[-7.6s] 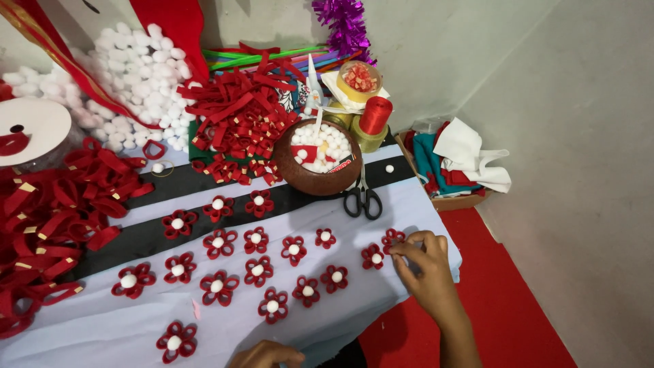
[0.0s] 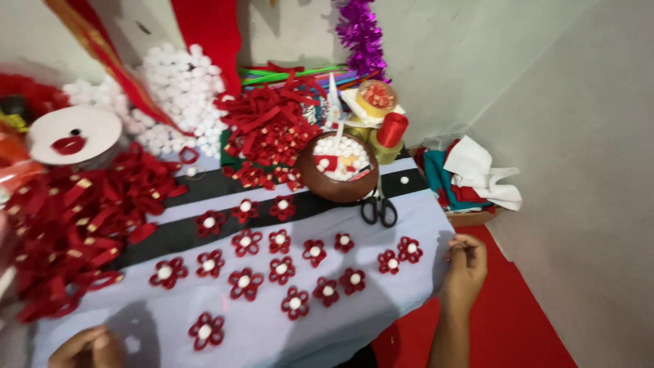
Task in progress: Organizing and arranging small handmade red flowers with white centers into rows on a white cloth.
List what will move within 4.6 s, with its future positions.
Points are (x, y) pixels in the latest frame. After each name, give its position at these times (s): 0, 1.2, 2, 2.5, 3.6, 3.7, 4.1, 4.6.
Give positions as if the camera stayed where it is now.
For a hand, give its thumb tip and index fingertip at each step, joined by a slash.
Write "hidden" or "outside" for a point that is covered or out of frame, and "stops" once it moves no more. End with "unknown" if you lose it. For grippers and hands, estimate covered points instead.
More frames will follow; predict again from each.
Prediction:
left hand: (105, 335)/(105, 329) (115, 328)/(119, 319) (118, 317)/(122, 317) (127, 329)/(132, 320) unknown
right hand: (459, 246)/(457, 239) (452, 251)/(452, 244) (415, 268)/(416, 269) (413, 270)/(414, 268) (328, 170)/(318, 158) (327, 169)/(320, 160) (346, 156)/(342, 153) (346, 158)/(326, 159)

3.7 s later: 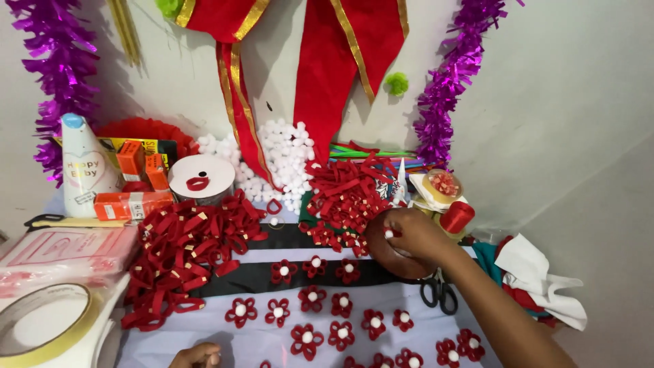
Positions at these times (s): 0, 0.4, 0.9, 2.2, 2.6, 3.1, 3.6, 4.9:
left hand: (217, 354)/(221, 350) (216, 347)/(219, 345) (221, 349)/(226, 345) (262, 236)/(266, 230) (251, 237)/(256, 232) (249, 237)/(255, 231) (243, 235)/(250, 228) (242, 234)/(249, 228)
right hand: (392, 240)/(387, 230) (411, 231)/(407, 227) (411, 233)/(390, 230) (345, 237)/(346, 236) (322, 231)/(319, 227) (360, 212)/(361, 209) (331, 229)/(329, 220) (362, 241)/(362, 239)

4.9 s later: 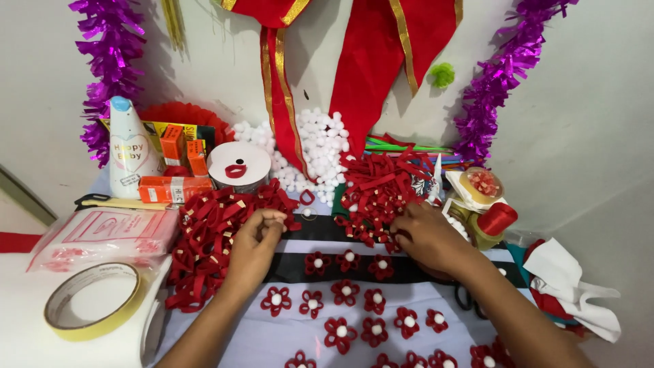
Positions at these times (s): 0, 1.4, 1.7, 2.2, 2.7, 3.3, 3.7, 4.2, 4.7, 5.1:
right hand: (398, 237)/(397, 234) (397, 216)/(396, 211) (389, 195)/(387, 186) (385, 212)/(380, 214) (388, 212)/(382, 203) (399, 203)/(385, 201) (380, 224)/(379, 217) (388, 216)/(391, 207) (392, 206)/(389, 198) (400, 222)/(385, 207)

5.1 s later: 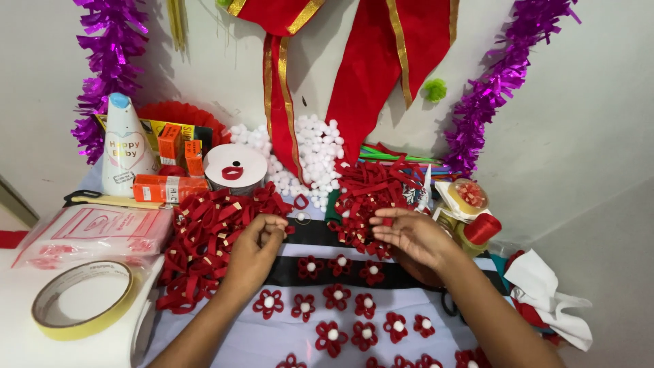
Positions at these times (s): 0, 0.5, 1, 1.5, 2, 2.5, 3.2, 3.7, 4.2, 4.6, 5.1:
small red fabric loop: (386, 222) (385, 330) outside outside (224, 358) (224, 358) (224, 358) (224, 358) (224, 358) (224, 358) hidden
small red fabric loop: hidden hidden hidden hidden hidden hidden hidden hidden (388, 223) (350, 271) (252, 352)
left hand: (278, 230)/(286, 226) (295, 254)/(298, 233) outside outside/(200, 364) outside/(214, 351) (232, 349)/(232, 328) (236, 361)/(234, 345) (237, 359)/(235, 345) (237, 360)/(232, 325) (233, 362)/(234, 333) (232, 365)/(236, 354)
right hand: (391, 227)/(377, 213) (387, 335)/(383, 327) outside outside/(225, 367) unknown

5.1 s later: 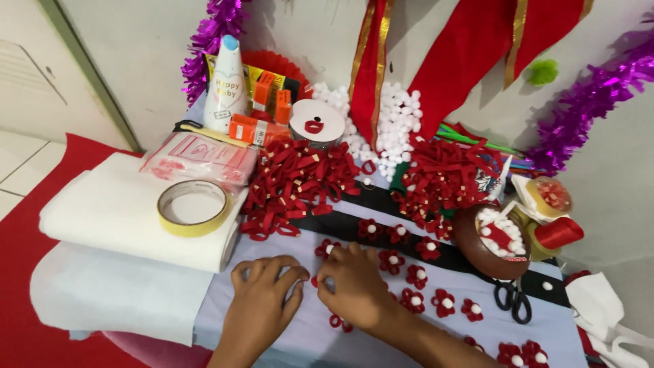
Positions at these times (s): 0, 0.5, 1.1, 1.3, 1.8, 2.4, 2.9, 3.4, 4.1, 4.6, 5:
small red fabric loop: hidden hidden hidden hidden hidden hidden hidden hidden hidden (442, 198) (441, 251)
left hand: (300, 285)/(305, 277) (301, 282)/(305, 274) (303, 281)/(305, 274) (303, 281)/(304, 274) (306, 282)/(306, 272) (300, 280)/(303, 261) (290, 276)/(290, 258) (287, 275)/(287, 264) (286, 274)/(285, 265) (287, 274)/(288, 264) (292, 276)/(294, 262)
right hand: (320, 283)/(320, 284) (321, 277)/(317, 279) (326, 276)/(317, 278) (321, 278)/(316, 277) (320, 282)/(319, 275) (449, 217)/(439, 214) (447, 214)/(437, 210) (435, 216)/(428, 201) (435, 201)/(441, 198) (445, 200)/(444, 201) (459, 247)/(449, 248)

